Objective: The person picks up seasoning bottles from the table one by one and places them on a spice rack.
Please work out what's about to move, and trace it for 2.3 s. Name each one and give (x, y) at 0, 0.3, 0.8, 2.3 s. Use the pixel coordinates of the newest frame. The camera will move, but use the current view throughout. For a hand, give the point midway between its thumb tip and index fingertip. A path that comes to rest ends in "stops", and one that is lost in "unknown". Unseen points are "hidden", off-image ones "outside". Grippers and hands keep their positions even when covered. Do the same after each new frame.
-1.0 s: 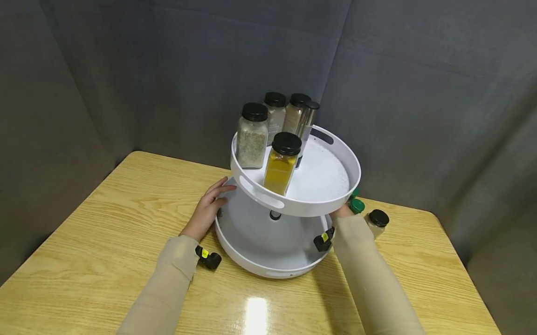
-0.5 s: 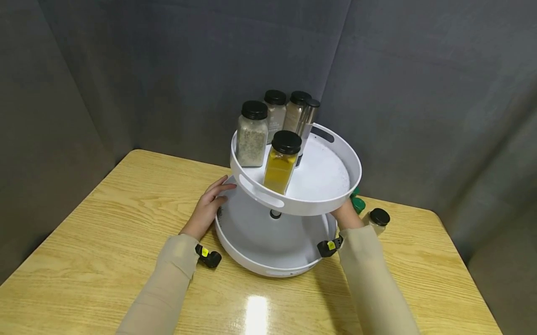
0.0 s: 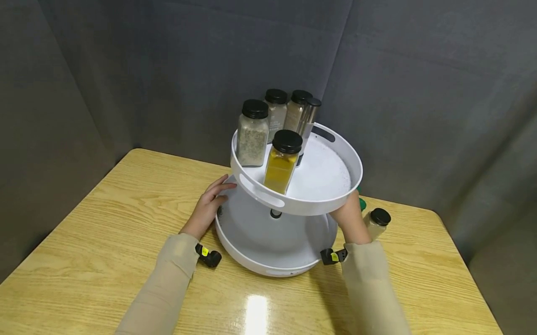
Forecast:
right hand: (324, 177) (331, 178) (354, 193) unknown

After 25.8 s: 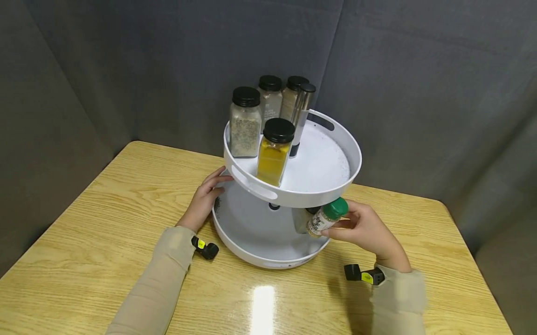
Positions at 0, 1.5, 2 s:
green-capped bottle with white label: (327, 218) (272, 235) hidden
right hand: (321, 218) (273, 236) unknown

